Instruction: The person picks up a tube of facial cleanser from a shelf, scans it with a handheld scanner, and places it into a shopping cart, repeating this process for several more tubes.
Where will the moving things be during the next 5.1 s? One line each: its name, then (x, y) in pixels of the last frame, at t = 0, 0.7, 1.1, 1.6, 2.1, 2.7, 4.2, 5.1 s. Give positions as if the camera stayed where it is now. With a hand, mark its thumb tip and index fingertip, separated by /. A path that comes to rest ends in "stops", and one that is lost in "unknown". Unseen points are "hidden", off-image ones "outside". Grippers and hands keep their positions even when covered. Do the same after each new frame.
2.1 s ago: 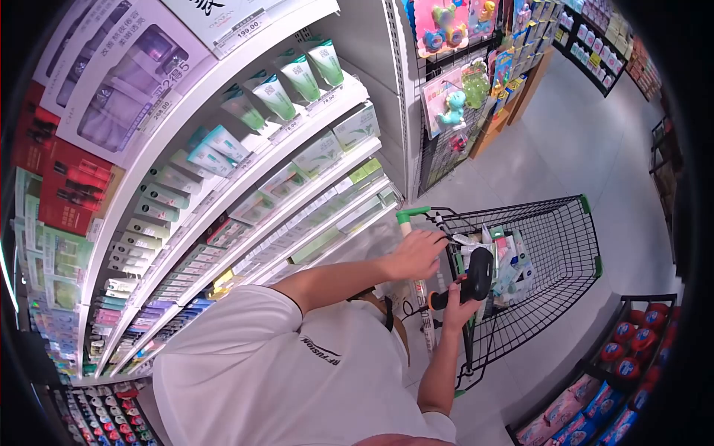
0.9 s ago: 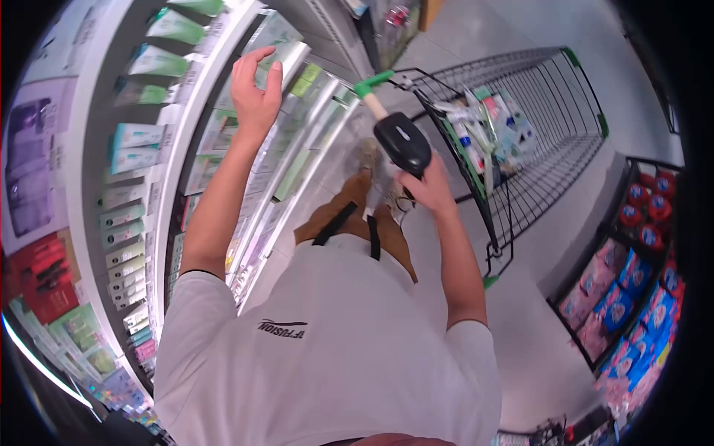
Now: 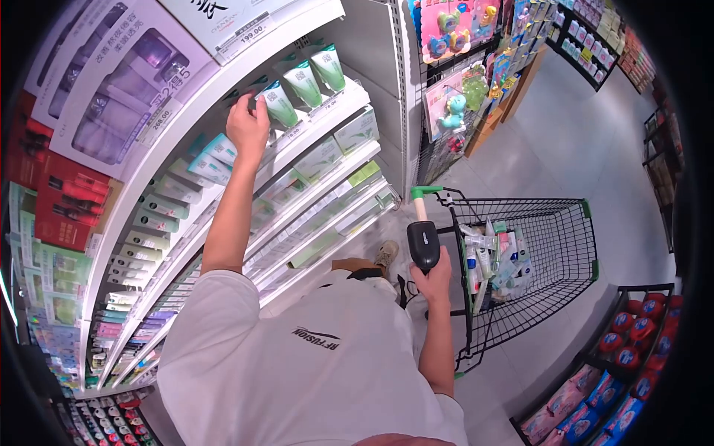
black handheld barcode scanner: (424, 246) (430, 240) (439, 249) (470, 255) (502, 271) (477, 262) (479, 260) (494, 253)
green and white facial cleanser tube: (278, 105) (264, 113) (359, 163) (429, 214) (466, 227) (466, 230) (471, 215) (484, 219)
left hand: (262, 99)/(253, 96) (273, 101)/(273, 97) (370, 130)/(381, 133) (452, 194)/(467, 213) (476, 213)/(487, 227) (482, 225)/(483, 229) (474, 215)/(481, 217) (480, 227)/(488, 213)
right hand: (414, 267)/(423, 258) (420, 257)/(429, 247) (427, 266)/(432, 257) (452, 270)/(460, 250) (487, 286)/(487, 265) (462, 279)/(467, 269) (470, 280)/(474, 256) (485, 270)/(480, 256)

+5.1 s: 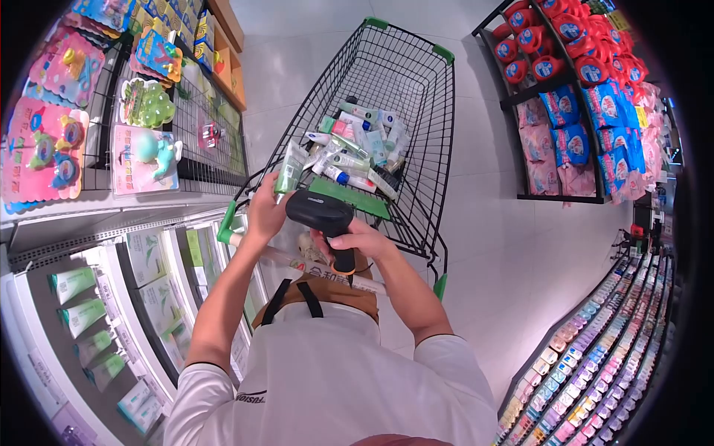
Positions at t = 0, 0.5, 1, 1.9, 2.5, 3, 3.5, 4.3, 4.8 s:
black handheld barcode scanner: (321, 215) (320, 217) (271, 235) (199, 308) (209, 305) (244, 372) (243, 396) (239, 398) (354, 302)
green and white facial cleanser tube: (83, 317) (83, 317) (83, 317) (85, 307) (101, 350) (108, 366) (121, 359) (128, 328) (290, 186)
left hand: (291, 192)/(282, 170) (284, 222)/(271, 194) (230, 263)/(216, 250) (93, 302)/(92, 318) (94, 361)/(90, 334) (108, 377)/(110, 350) (114, 365)/(128, 346) (116, 333)/(132, 307) (285, 182)/(296, 178)
right hand: (332, 246)/(315, 234) (324, 252)/(315, 227) (285, 272)/(273, 248) (220, 335)/(205, 322) (225, 337)/(209, 315) (263, 399)/(240, 370) (259, 418)/(239, 387) (262, 418)/(224, 390) (327, 342)/(330, 299)

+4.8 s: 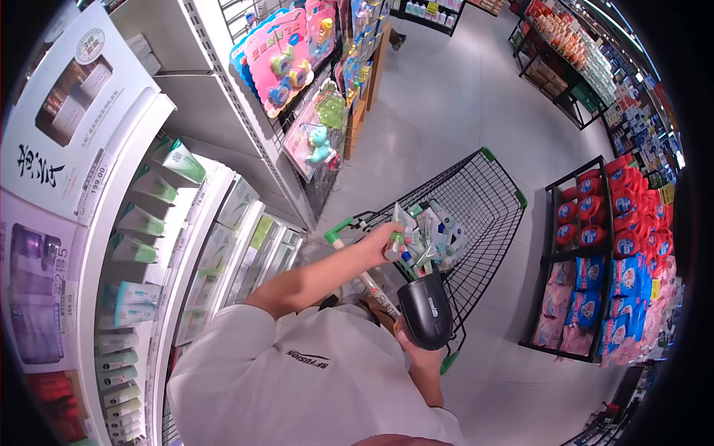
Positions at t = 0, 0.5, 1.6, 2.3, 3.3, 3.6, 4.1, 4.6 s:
black handheld barcode scanner: (425, 311) (460, 292) (385, 273) (379, 263) (361, 271) (369, 268) (378, 263) (402, 249)
black wire shopping cart with green corners: (446, 234) (446, 234) (437, 242) (445, 239) (460, 236) (459, 235) (468, 224) (468, 224)
green and white facial cleanser tube: (399, 232) (438, 226) hidden hidden hidden hidden hidden hidden
left hand: (401, 227)/(403, 230) (446, 227)/(444, 228) (358, 264)/(357, 257) (366, 269)/(363, 260) (346, 256)/(355, 252) (352, 252)/(348, 242) (302, 238)/(283, 226) (208, 171)/(171, 187)
right hand: (391, 333)/(409, 305) (429, 312)/(443, 289) (371, 285)/(375, 276) (366, 278)/(370, 267) (358, 287)/(364, 274) (362, 286)/(369, 272) (370, 285)/(375, 276) (389, 259)/(392, 256)

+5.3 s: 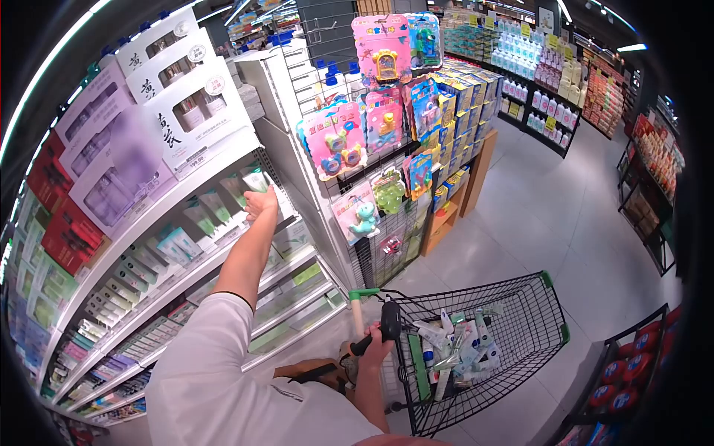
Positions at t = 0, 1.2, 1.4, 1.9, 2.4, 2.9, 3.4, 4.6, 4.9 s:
black handheld barcode scanner: (388, 323) (402, 309) (400, 311) (297, 339) (377, 353) (428, 384) (416, 378) (478, 354) (485, 346)
black wire shopping cart with green corners: (474, 340) (474, 340) (474, 340) (474, 340) (459, 346) (476, 338) (484, 338) (520, 311) (519, 299)
green and white facial cleanser tube: (258, 184) (295, 252) (285, 253) (284, 257) (281, 314) (302, 298) (453, 316) hidden hidden
left hand: (271, 186)/(251, 196) (282, 249)/(306, 249) (268, 247)/(296, 248) (268, 249)/(288, 254) (274, 315)/(284, 316) (295, 302)/(304, 304) (443, 320)/(439, 325) (480, 311)/(478, 306) (479, 303)/(479, 297)
right hand: (372, 328)/(376, 326) (388, 317)/(392, 313) (386, 319)/(391, 313) (292, 358)/(297, 344) (354, 361)/(360, 361) (410, 384)/(415, 384) (399, 382)/(414, 381) (466, 360)/(473, 356) (475, 354)/(481, 349)

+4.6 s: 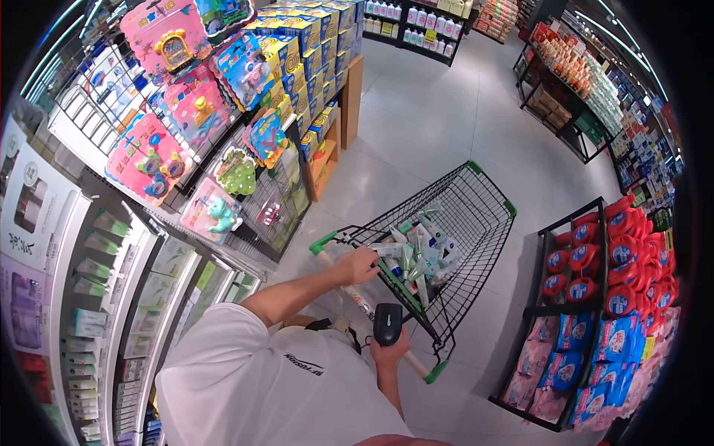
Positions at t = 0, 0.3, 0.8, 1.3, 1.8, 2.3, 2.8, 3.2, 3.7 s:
black handheld barcode scanner: (387, 323) (393, 312) (416, 275) (411, 240) (439, 236) (456, 230) (469, 224) (464, 223) (453, 200)
black wire shopping cart with green corners: (430, 245) (425, 234) (414, 212) (408, 196) (409, 187) (413, 189) (421, 182) (423, 182) (426, 172)
left hand: (377, 271)/(373, 265) (373, 263)/(371, 256) (364, 242)/(364, 238) (359, 213)/(357, 213) (368, 195)/(360, 198) (389, 199)/(381, 205) (397, 194)/(391, 198) (397, 190)/(392, 195) (390, 162)/(385, 165)
right hand: (377, 333)/(382, 328) (384, 323)/(388, 317) (404, 287)/(407, 279) (400, 253)/(400, 249) (429, 246)/(430, 242) (448, 242)/(450, 238) (461, 234)/(462, 232) (456, 234)/(458, 233) (445, 208)/(446, 207)

